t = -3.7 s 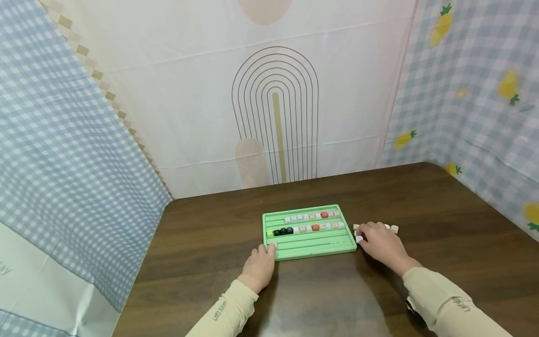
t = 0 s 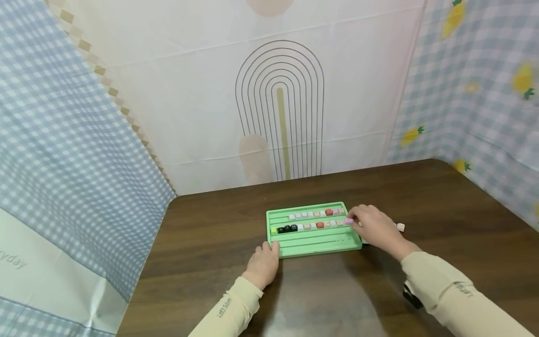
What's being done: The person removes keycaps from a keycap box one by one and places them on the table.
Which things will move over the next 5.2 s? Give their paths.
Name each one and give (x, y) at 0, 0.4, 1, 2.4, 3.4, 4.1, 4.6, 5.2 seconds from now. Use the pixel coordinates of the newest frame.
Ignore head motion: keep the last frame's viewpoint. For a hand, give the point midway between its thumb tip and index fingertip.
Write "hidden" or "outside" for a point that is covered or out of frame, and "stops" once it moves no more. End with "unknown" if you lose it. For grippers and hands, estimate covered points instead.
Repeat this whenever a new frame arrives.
pink keycap: (349, 221) (375, 238) (373, 241) hidden (374, 241) stops
white keycap: (346, 222) (346, 222) (346, 222) (346, 223) (360, 210) (365, 220) stops
right hand: (349, 222) (378, 238) (377, 240) (345, 223) (360, 212) (366, 220) (363, 215) (339, 222)

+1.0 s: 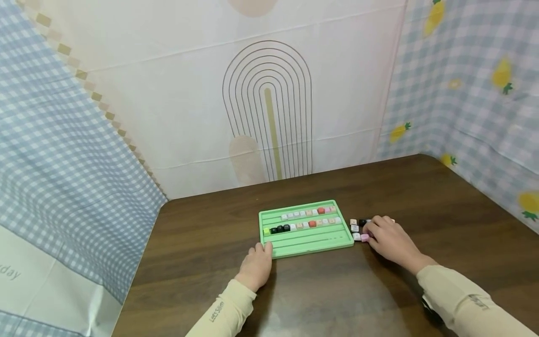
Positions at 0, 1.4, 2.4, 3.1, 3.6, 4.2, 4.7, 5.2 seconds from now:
white keycap: (338, 220) (337, 221) (351, 207) (357, 217) stops
right hand: (368, 236) (337, 221) (352, 209) (358, 217) (354, 213) (331, 220) (329, 222) (337, 215)

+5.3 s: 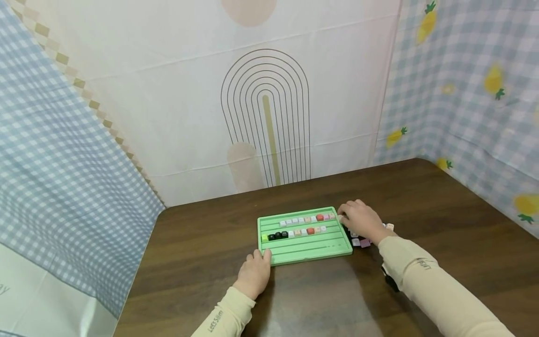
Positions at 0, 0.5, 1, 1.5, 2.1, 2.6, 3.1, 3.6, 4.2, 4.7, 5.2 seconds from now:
peach keycap: (340, 216) (361, 215) (361, 220) stops
white keycap: (323, 228) (323, 228) (323, 228) (323, 228) (323, 228) (322, 228) (323, 229) (327, 224) (369, 216) (368, 220) (368, 220)
right hand: (341, 217) (360, 215) (361, 219) (350, 217) (324, 227) (322, 229) (322, 229) (327, 223) (368, 216) (369, 220) (354, 212)

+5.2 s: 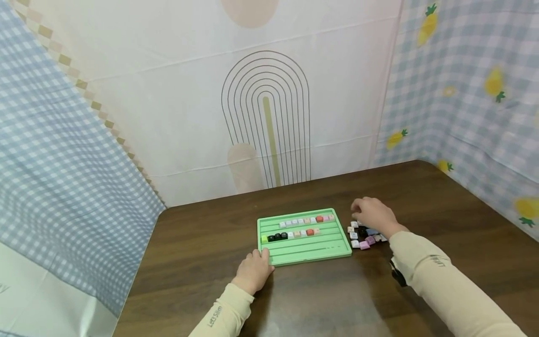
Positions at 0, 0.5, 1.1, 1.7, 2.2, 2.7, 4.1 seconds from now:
peach keycap: (317, 231) (317, 231) (315, 231) (323, 218) (362, 207) (375, 220) (375, 221)
right hand: (353, 213) (318, 228) (315, 231) (323, 220) (360, 208) (375, 219) (310, 232)

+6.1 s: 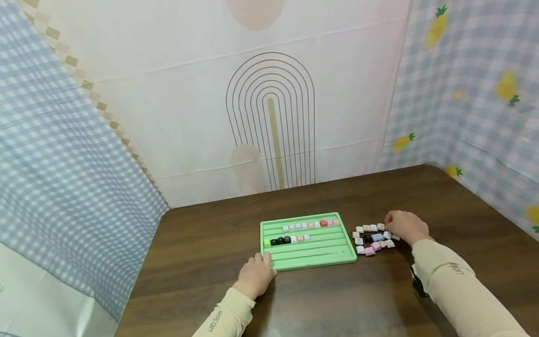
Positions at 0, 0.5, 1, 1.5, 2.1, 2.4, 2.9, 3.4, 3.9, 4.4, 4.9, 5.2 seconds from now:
white keycap: (307, 238) (307, 238) (307, 238) (306, 238) (305, 238) (309, 233) (356, 211) (399, 225) stops

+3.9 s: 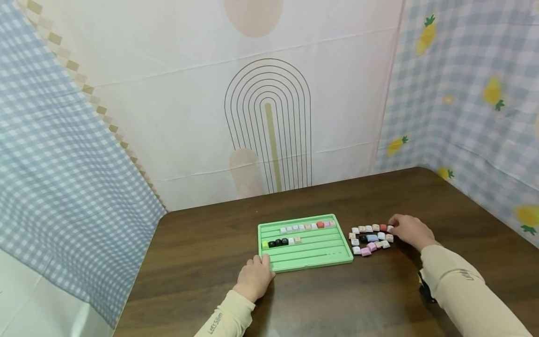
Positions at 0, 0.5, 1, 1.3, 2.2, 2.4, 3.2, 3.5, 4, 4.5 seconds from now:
peach keycap: (297, 240) (297, 240) (297, 240) (297, 239) (298, 235) (306, 228) (373, 232) (398, 234) (396, 235) hidden
right hand: (391, 227) (359, 214) (307, 232) (299, 239) (299, 236) (307, 228) unknown

